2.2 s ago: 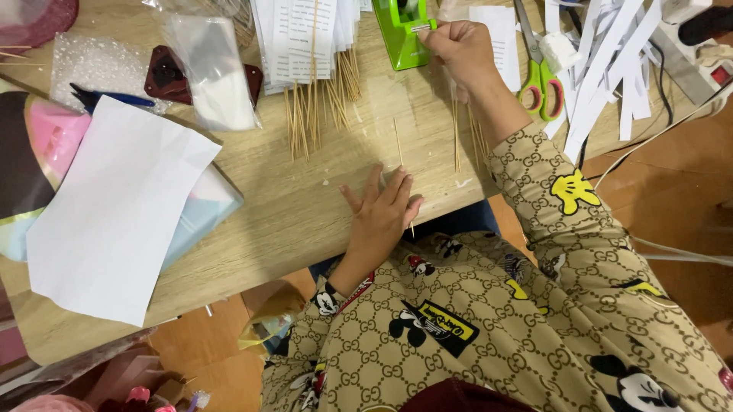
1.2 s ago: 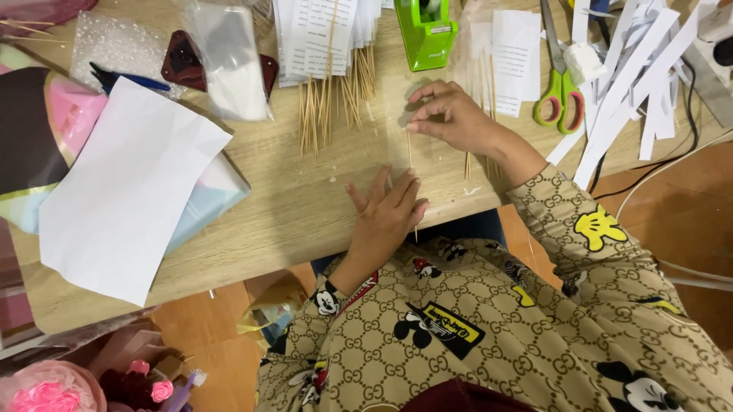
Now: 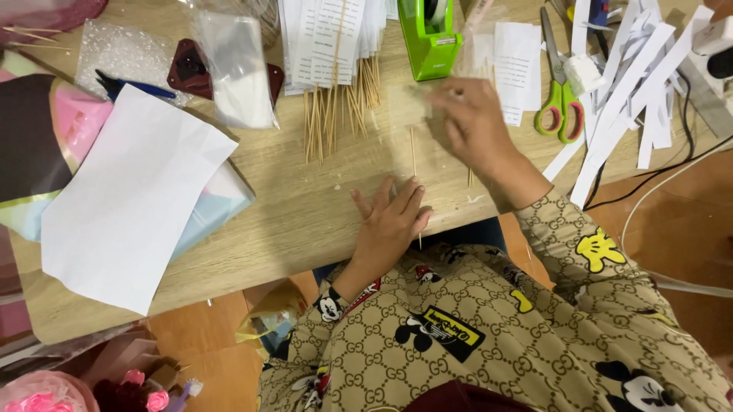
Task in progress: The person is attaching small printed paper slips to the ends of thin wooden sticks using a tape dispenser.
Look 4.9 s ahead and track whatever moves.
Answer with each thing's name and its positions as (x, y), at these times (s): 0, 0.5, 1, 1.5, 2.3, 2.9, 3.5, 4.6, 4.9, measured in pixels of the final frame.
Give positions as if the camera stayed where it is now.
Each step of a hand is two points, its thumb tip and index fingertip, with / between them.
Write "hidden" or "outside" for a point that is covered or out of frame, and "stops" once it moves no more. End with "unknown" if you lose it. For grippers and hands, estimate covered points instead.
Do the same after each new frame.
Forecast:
left hand: (430, 211)/(422, 187) (433, 217)/(424, 193) (430, 212)/(420, 193) (432, 214)/(421, 193) (429, 213)/(420, 191) (428, 213)/(418, 191) (428, 213)/(418, 191) (441, 203)/(415, 161) (440, 200)/(413, 161)
right hand: (440, 112)/(420, 97) (446, 20)/(448, 32) (452, 33)/(458, 38) (450, 57)/(450, 60) (418, 157)/(420, 152) (408, 164)/(408, 154) (429, 152)/(420, 131) (440, 180)/(417, 164) (440, 181)/(416, 164)

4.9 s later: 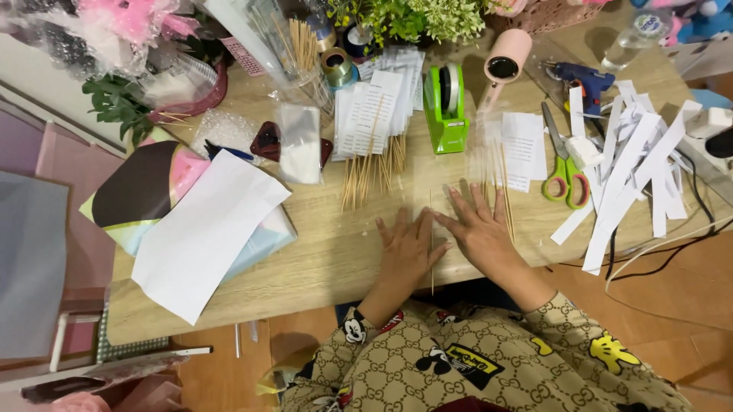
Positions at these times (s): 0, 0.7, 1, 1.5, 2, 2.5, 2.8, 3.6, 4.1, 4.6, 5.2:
thin wooden stick: (431, 240) (429, 254) (440, 266) (586, 192) (505, 203) hidden hidden hidden hidden hidden hidden
small clear plastic sleeve: (431, 195) (433, 211) (434, 220) (522, 160) (492, 155) hidden hidden hidden hidden hidden hidden
pack of clear plastic sleeves: (300, 144) (300, 144) (300, 144) (300, 144) (300, 144) (300, 144) (300, 144) (300, 144) (300, 144) (300, 144) (301, 165)
left hand: (452, 246)/(430, 213) (436, 246)/(427, 212) (424, 243)/(417, 215) (416, 241)/(411, 211) (422, 236)/(415, 215) (320, 54)/(317, 48) (305, 35)/(310, 42) outside (429, 156)/(434, 146) (306, 75)/(301, 75) (303, 105)/(296, 126)
right hand: (455, 233)/(434, 217) (438, 289)/(432, 273) (441, 286)/(439, 282) (582, 190)/(590, 195) (504, 205)/(500, 203) (533, 208)/(518, 202) (531, 206)/(516, 200) (537, 205)/(526, 200) stops

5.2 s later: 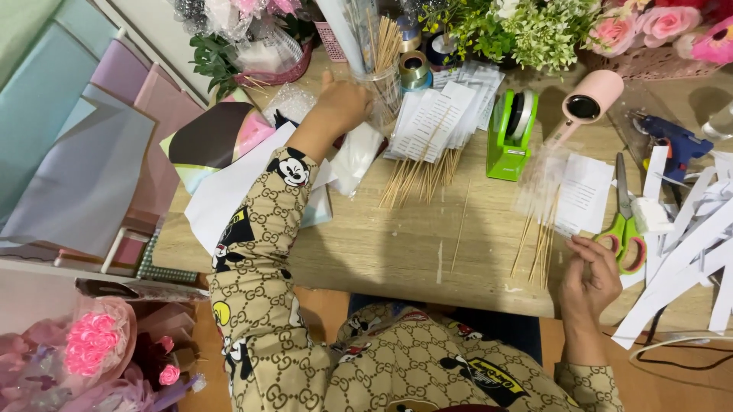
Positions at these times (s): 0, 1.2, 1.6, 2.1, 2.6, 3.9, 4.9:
pack of clear plastic sleeves: (356, 154) (361, 169) (358, 171) (359, 175) (358, 173) (360, 173) (365, 178)
dark red phone: (334, 123) (334, 123) (334, 123) (334, 123) (334, 123) (364, 126) (355, 132)
left hand: (374, 99)/(362, 117) (378, 146)/(380, 146) (374, 153)/(380, 153) (378, 149)/(380, 152) (371, 138)/(374, 143) (358, 142)/(360, 147) (383, 140)/(382, 144)
right hand: (582, 254)/(570, 243) (579, 255)/(565, 243) (577, 254)/(563, 243) (576, 255)/(562, 245) (576, 257)/(560, 247) (566, 248)/(554, 244) (568, 249)/(556, 245)

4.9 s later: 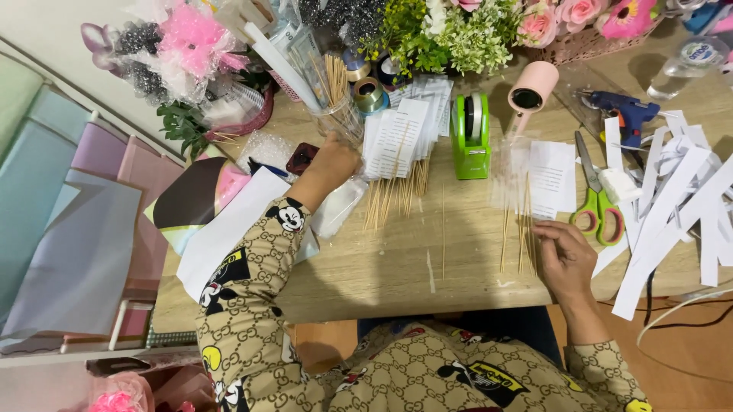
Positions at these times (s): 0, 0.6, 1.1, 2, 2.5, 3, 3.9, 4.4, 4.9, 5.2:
thin wooden stick: (443, 229) (443, 229) (443, 229) (443, 229) (439, 222) (410, 245) (430, 267) (447, 263) (457, 268) (454, 269)
small clear plastic sleeve: hidden (345, 166) (336, 137) (451, 204) (451, 216) (451, 216) (451, 216) (451, 217) (451, 212) (449, 211)
left hand: (351, 164)/(351, 168) (335, 159)/(335, 157) (319, 104)/(312, 106) (462, 188)/(463, 172) (441, 265)/(432, 267) (393, 269)/(397, 278) (423, 292)/(427, 266) (448, 277)/(447, 257) (467, 297)/(462, 273) (467, 304)/(459, 272)
right hand: (545, 232)/(532, 231) (543, 230)/(530, 230) (557, 232)/(546, 223) (439, 295)/(430, 282) (467, 267)/(461, 245) (457, 279)/(457, 255) (511, 254)/(514, 240) (549, 245)/(548, 237) stops

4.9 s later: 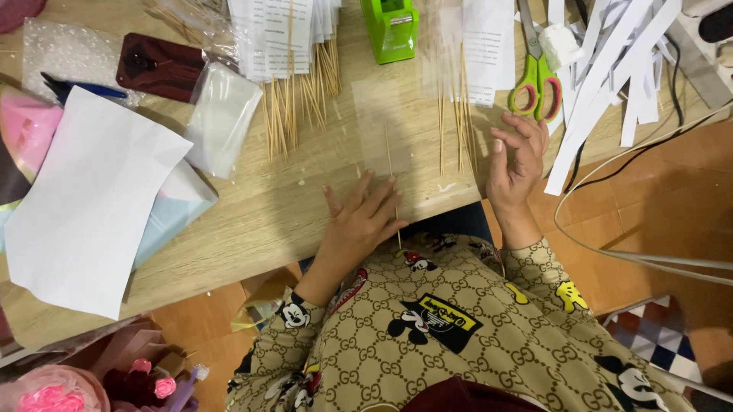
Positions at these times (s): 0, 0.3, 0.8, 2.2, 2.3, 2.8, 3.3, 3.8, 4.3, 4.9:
small clear plastic sleeve: (380, 128) (376, 126) (374, 127) (366, 151) (367, 152) (366, 151) (365, 148) (363, 147) (364, 147) (366, 142)
left hand: (409, 219)/(400, 193) (410, 227)/(397, 193) (409, 226)/(396, 193) (408, 238)/(392, 202) stops
right hand: (499, 138)/(492, 132) (497, 139)/(491, 134) (488, 133)/(484, 132) (402, 1)/(410, 8) (401, 1)/(411, 8) (405, 7)/(431, 20) (404, 34)/(417, 62) (408, 72)/(415, 76) (379, 144)/(379, 139) (383, 146)/(378, 136)

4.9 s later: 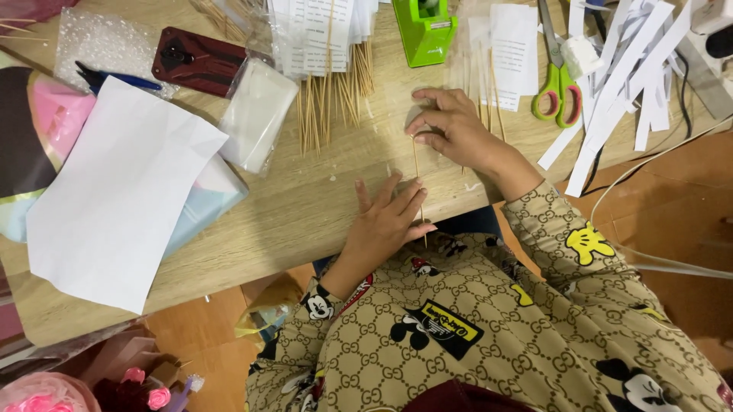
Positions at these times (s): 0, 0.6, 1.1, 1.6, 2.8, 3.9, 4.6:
right hand: (414, 141)/(409, 130) (426, 137)/(408, 134) (425, 141)/(415, 141) (448, 2)/(476, 35) (442, 36)/(447, 47) (415, 158)/(414, 148) (433, 151)/(419, 150)

